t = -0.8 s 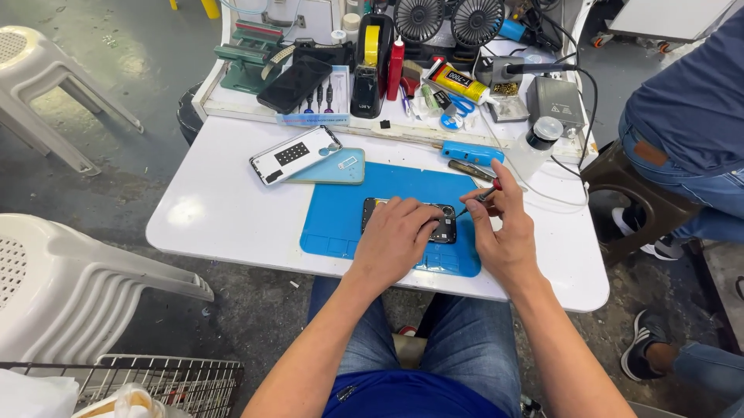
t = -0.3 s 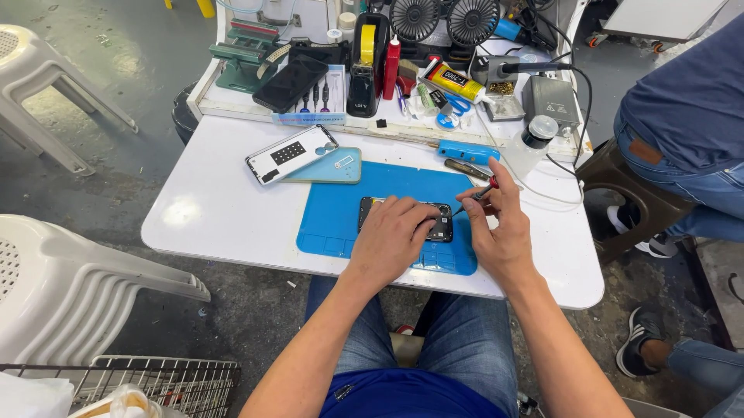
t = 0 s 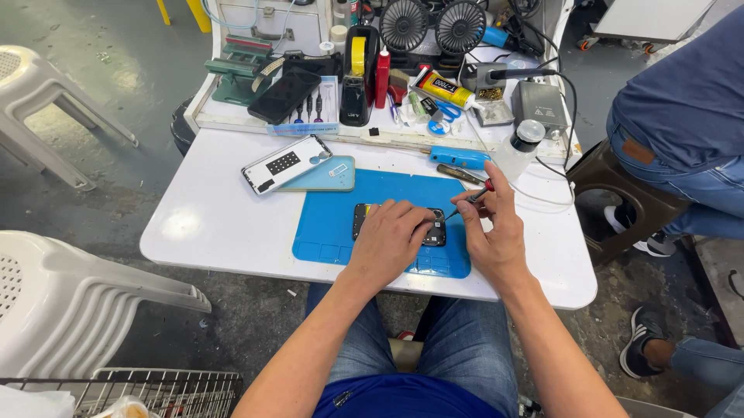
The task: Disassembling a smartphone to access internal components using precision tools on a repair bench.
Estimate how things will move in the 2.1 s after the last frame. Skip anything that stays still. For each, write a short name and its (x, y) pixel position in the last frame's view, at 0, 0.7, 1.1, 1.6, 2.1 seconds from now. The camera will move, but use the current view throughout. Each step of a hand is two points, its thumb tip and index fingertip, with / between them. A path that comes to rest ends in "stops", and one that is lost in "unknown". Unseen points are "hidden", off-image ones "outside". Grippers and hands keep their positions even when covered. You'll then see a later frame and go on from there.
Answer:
red-capped precision screwdriver: (473, 197) (474, 207) (459, 219) stops
left hand: (429, 224)/(432, 219) (368, 186)/(369, 186) (333, 167)/(336, 166) (394, 205)/(405, 191) (452, 242)/(455, 212)
right hand: (463, 204)/(487, 165) (460, 217)/(475, 179) (450, 228)/(449, 196) stops

